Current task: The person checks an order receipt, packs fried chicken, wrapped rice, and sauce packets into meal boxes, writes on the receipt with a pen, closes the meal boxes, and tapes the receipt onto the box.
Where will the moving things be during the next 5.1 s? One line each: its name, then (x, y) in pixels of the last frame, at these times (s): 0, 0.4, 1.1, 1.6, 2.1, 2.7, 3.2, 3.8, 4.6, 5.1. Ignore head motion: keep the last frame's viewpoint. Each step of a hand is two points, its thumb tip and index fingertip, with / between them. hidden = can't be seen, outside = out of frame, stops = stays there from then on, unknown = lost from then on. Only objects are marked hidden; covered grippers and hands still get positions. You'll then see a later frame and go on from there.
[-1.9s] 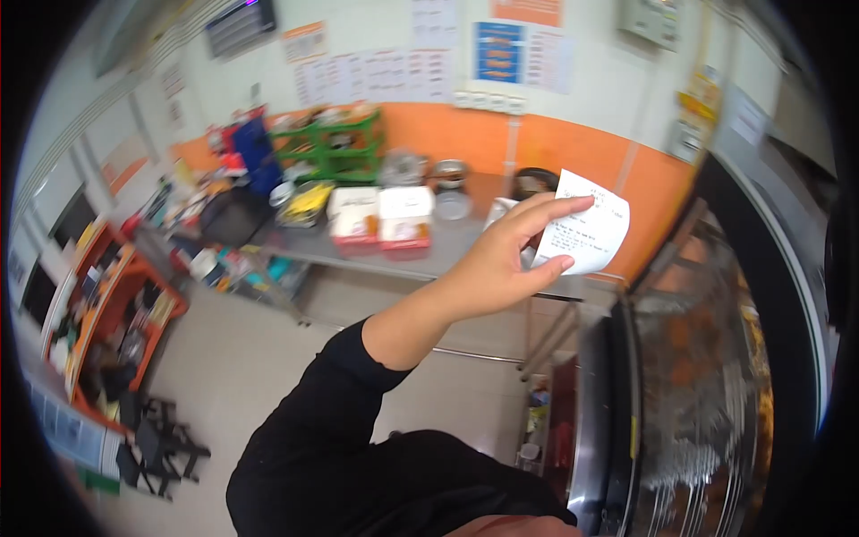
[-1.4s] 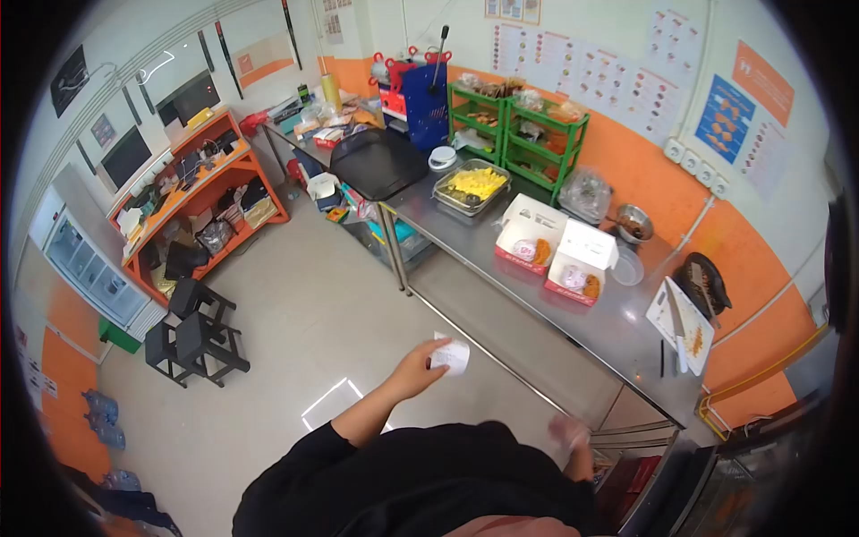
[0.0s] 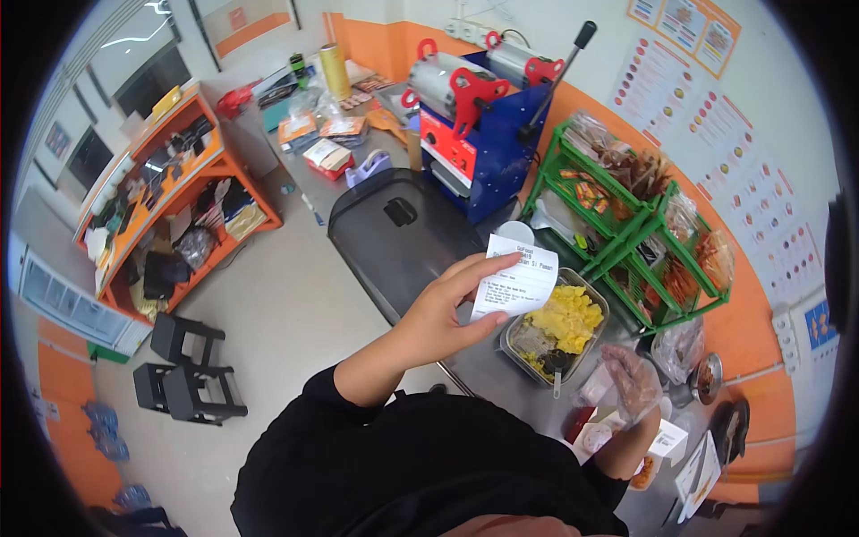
white paper order receipt: (517, 281) (543, 287) (508, 302) (509, 302) (509, 302) (508, 301) (506, 302) (509, 302) (507, 302) (515, 305)
left hand: (501, 320)/(517, 257) (521, 326)/(545, 265) (486, 342)/(511, 280) unknown
right hand: (611, 365)/(608, 350) (624, 411)/(625, 396) (604, 395)/(608, 379) (602, 398)/(608, 373) (642, 372)/(688, 350) (631, 377)/(678, 355) (629, 382)/(671, 356) (653, 379)/(688, 361) (667, 375)/(687, 370) (665, 381)/(686, 369)

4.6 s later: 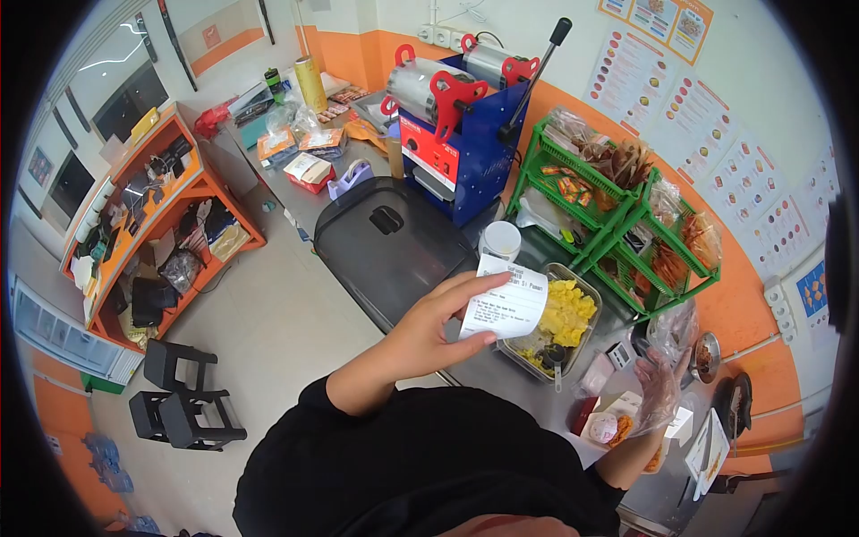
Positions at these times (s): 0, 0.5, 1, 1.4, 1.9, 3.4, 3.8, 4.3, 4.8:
white paper order receipt: (506, 299) (514, 301) (523, 303) (529, 299) (584, 323) (735, 514) (727, 511) (730, 519) (728, 529)
left hand: (489, 339)/(505, 277) (497, 339)/(515, 278) (504, 340)/(527, 281) (510, 334)/(532, 276) (567, 338)/(588, 297) (719, 525)/(744, 505) (715, 522)/(737, 500) (723, 526)/(742, 505) (721, 534)/(737, 517)
right hand: (668, 357)/(686, 350) (666, 362)/(685, 349) (663, 369)/(682, 359) (661, 371)/(678, 358) (705, 478)/(709, 471) unknown

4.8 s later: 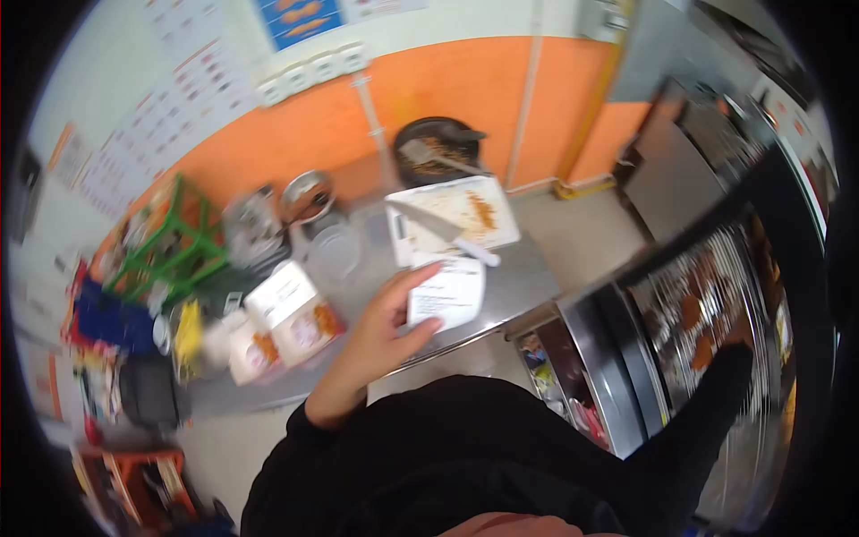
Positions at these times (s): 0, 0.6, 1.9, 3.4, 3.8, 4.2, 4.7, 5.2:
white paper order receipt: (447, 293) (419, 291) (197, 347) (401, 273) (487, 266) (530, 274) (488, 272) (392, 293)
fried chicken piece: (702, 352) (702, 352) (304, 335) (284, 344) stops
fried chicken piece: (690, 311) (690, 311) hidden (684, 305) (695, 422) (705, 428) (683, 352) (649, 275)
sliding glass warmer door: (738, 470) (738, 470) (738, 470) (738, 470) (738, 470) (729, 473) (717, 398) (686, 327)
left hand: (434, 319)/(434, 264) (410, 320)/(407, 264) (204, 364)/(183, 334) (393, 292)/(387, 248) (475, 290)/(481, 237) (516, 303)/(529, 247) (478, 308)/(482, 246) (393, 327)/(377, 268)
right hand: (711, 289)/(724, 293) (730, 317)/(739, 322) (303, 348)/(308, 320) (677, 300)/(696, 304) (694, 412)/(709, 426) (706, 425)/(714, 423) (680, 350)/(700, 343) (644, 271)/(671, 269)

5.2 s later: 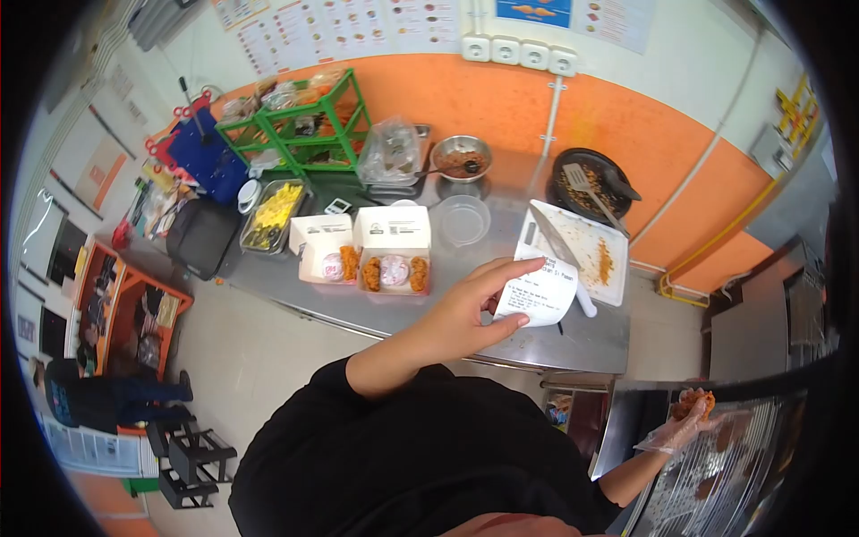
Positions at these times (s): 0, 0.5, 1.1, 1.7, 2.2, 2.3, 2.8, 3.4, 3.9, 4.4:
white paper order receipt: (540, 291) (393, 257) (217, 230) (234, 221) (262, 210) (267, 211) (263, 214) (244, 213) (228, 211) (227, 192)
fried chicken piece: (702, 403) (623, 327) (316, 272) stops
sliding glass warmer door: (705, 463) hidden hidden (426, 412) (426, 412) (426, 412) (426, 412) hidden hidden hidden
left hand: (520, 320)/(541, 263) (390, 283)/(391, 233) (219, 246)/(212, 220) (231, 237)/(233, 212) (258, 226)/(261, 197) (262, 229)/(266, 199) (259, 231)/(261, 202) (240, 230)/(243, 201) (227, 228)/(227, 200) (227, 211)/(224, 184)
right hand: (703, 397)/(719, 410) (620, 317)/(622, 311) (321, 279)/(306, 258) (313, 272)/(312, 249) (364, 289)/(381, 251) (364, 292)/(378, 254) (374, 298)/(375, 266) (314, 283)/(318, 244) (316, 237)/(313, 218) (418, 174)/(422, 167)

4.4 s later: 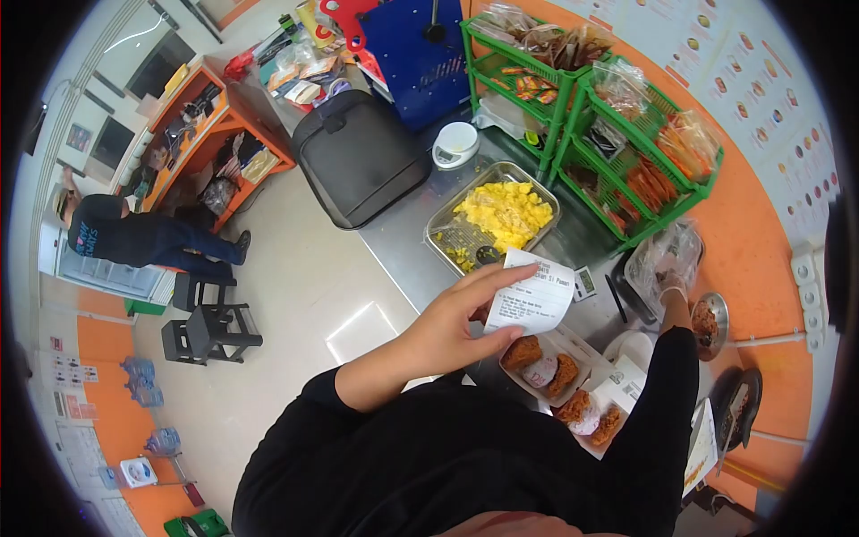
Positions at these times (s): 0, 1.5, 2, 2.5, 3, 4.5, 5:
white paper order receipt: (532, 293) (571, 350) (490, 297) (492, 300) (498, 322) (455, 216) (379, 167)
green garnish leaf: hidden hidden hidden (669, 281) (571, 362) hidden hidden
left hand: (514, 335)/(535, 268) (546, 375)/(583, 326) (480, 328)/(487, 272) (482, 334)/(493, 277) (482, 350)/(505, 297) (431, 242)/(467, 193) (357, 191)/(388, 148)
right hand: (657, 280)/(662, 271) (645, 377)/(643, 366) (652, 267)/(652, 263) (670, 279)/(671, 274) (580, 362)/(586, 361) (543, 289)/(547, 275) (467, 257)/(479, 254)

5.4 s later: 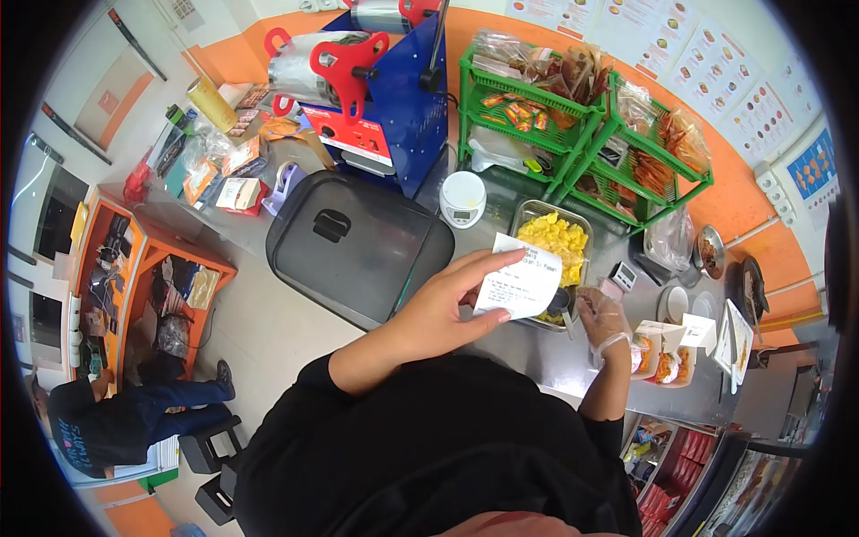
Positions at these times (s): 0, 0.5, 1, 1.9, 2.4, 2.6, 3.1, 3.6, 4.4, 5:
white paper order receipt: (519, 279) (495, 267) (401, 272) (395, 257) (448, 274) (485, 276) (595, 309) (590, 309) (584, 309) (504, 285)
orange sauce packets: hidden hidden hidden (537, 121) (592, 207) (599, 343) (632, 344) (639, 338) (628, 339) hidden
left hand: (504, 316)/(523, 252) (482, 306)/(497, 242) (403, 302)/(395, 248) (397, 287)/(387, 237) (441, 302)/(439, 250) (475, 302)/(480, 251) (583, 332)/(597, 285) (582, 334)/(588, 286) (576, 332)/(583, 285) (500, 313)/(499, 261)
right hand: (580, 302)/(581, 293) (580, 288)/(589, 269) (526, 121)/(531, 108) (531, 118)/(526, 105) (589, 203)/(582, 195) (602, 335)/(603, 318) (642, 344)/(642, 336) (650, 346)/(648, 335) (638, 340)/(633, 333) (582, 227)/(580, 201)

